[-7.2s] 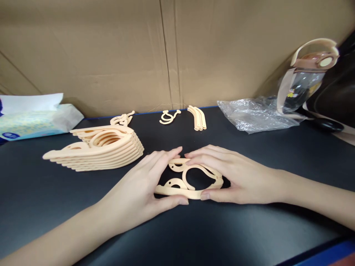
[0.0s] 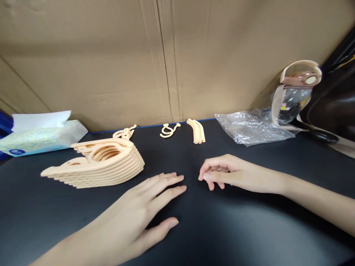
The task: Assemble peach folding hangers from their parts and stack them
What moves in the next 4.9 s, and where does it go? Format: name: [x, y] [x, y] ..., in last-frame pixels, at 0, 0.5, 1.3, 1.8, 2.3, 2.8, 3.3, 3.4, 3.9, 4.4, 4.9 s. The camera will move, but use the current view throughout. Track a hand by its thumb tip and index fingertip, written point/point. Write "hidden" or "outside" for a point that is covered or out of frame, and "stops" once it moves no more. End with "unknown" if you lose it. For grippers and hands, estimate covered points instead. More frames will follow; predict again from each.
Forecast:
peach hanger hook: [167, 132] [167, 132] hidden hidden hidden [167, 132] [169, 139] [170, 140] [178, 148] [183, 175] [184, 195]
bunch of small notched hanger pieces: [125, 133] [125, 133] [117, 134] [139, 144] [148, 137] stops
left hand: [173, 218]/[191, 192] [170, 217]/[188, 191] [168, 217]/[185, 190] [168, 217]/[184, 191] [169, 216]/[185, 192] [168, 216]/[186, 191] [168, 215]/[185, 193] [168, 216]/[185, 193] [168, 215]/[184, 194] [162, 205]/[175, 205] [168, 210]/[175, 214]
right hand: [200, 177]/[202, 184] [195, 174]/[199, 182] [114, 137]/[107, 135] [134, 143]/[129, 145] [150, 127]/[140, 126] [171, 136]/[167, 134] [171, 137]/[173, 141] [172, 138]/[175, 143] [183, 148]/[184, 153] [188, 181]/[187, 187] [185, 210]/[193, 214]

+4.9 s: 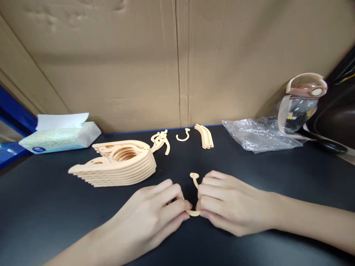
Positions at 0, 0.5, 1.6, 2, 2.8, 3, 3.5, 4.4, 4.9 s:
peach hanger hook: [198, 197] [205, 207] stops
pair of long curved hanger arms: [209, 135] [209, 135] [206, 133] [207, 133] [204, 136] [208, 136] [209, 139] [213, 146] [213, 147]
pair of long curved hanger arms: [204, 136] [204, 136] [204, 136] [204, 136] [204, 136] [204, 136] [204, 136] [196, 136] [198, 133]
left hand: [184, 211]/[189, 215] [187, 221]/[191, 230] [186, 220]/[195, 225] [185, 220]/[193, 227] [186, 217]/[194, 224] [187, 219]/[194, 224] [183, 219]/[192, 225] [185, 218]/[195, 222] [185, 220]/[195, 224]
right hand: [200, 211]/[206, 216] [205, 185]/[206, 192] [204, 157]/[199, 143] [204, 156]/[199, 147] [205, 155]/[199, 142] [206, 151]/[204, 144] [203, 162]/[195, 150] [203, 164]/[195, 148] [201, 159]/[199, 145]

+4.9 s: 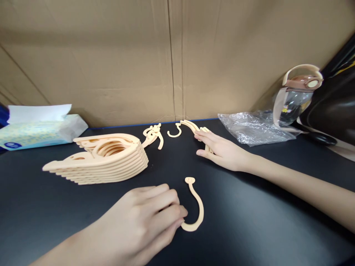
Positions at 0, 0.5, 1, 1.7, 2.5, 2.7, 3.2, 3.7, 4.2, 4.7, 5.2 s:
pair of long curved hanger arms: [208, 140] [210, 141] [210, 141] [210, 141] [211, 140] [211, 140] [218, 146] [203, 163] [196, 165] stops
left hand: [176, 217]/[188, 220] [176, 214]/[188, 217] [176, 215]/[188, 220] [176, 214]/[187, 219] [177, 214]/[187, 217] [178, 215]/[187, 217] [178, 215]/[188, 217] [174, 206]/[188, 205] [173, 196]/[186, 173] stops
right hand: [196, 153]/[193, 139] [198, 145]/[201, 136] [198, 149]/[196, 138] [196, 155]/[191, 141] [207, 136]/[210, 132] [206, 139]/[210, 136] [215, 146]/[222, 144] [207, 169]/[203, 165] [199, 168]/[196, 165] [200, 170]/[195, 166] [201, 175]/[194, 164]

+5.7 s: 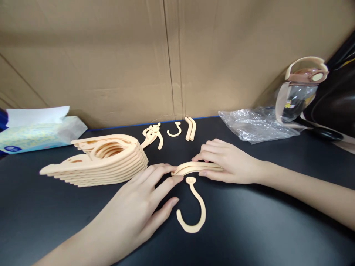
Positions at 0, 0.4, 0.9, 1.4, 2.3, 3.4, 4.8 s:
peach hanger hook: [202, 205] [202, 205] [201, 203] [186, 185] [176, 193] [175, 194] [175, 197]
pair of long curved hanger arms: [197, 166] [197, 167] [221, 162] [215, 210] [201, 220] [207, 220] [207, 220]
left hand: [173, 196]/[185, 180] [172, 195]/[185, 179] [189, 245]/[207, 222] [173, 204]/[191, 197] [178, 211]/[188, 206] [175, 210]/[187, 208] [175, 204]/[188, 202]
right hand: [199, 174]/[195, 165] [199, 172]/[195, 165] [224, 164]/[232, 163] [225, 209]/[225, 208] [215, 230]/[212, 219] [155, 139]/[164, 140] [213, 159]/[217, 164]

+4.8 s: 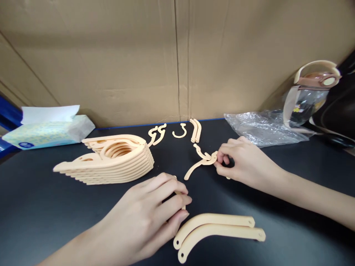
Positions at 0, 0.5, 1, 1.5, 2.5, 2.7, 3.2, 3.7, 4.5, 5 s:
small notched hanger piece: [202, 163] [217, 163] [209, 170] [210, 173] [212, 164] [211, 165] [205, 197] [199, 183] [205, 165] [205, 166]
small notched hanger piece: [207, 156] [214, 147] [206, 158] [203, 163] [203, 168] stops
left hand: [184, 207]/[195, 204] [183, 205]/[193, 205] [184, 204]/[194, 204] [184, 205]/[195, 205] [184, 206]/[194, 205] [183, 203]/[194, 198] [182, 198]/[187, 193] [177, 188]/[182, 187] [182, 195]/[188, 177] [182, 199]/[191, 182]
right hand: [220, 162]/[224, 167] [225, 154]/[230, 159] [218, 162]/[221, 166] [216, 161]/[219, 164] [223, 170]/[223, 175] [222, 167]/[209, 162] [228, 211]/[214, 207] [212, 178]/[209, 178] [213, 166]/[209, 166] [213, 166]/[208, 166]

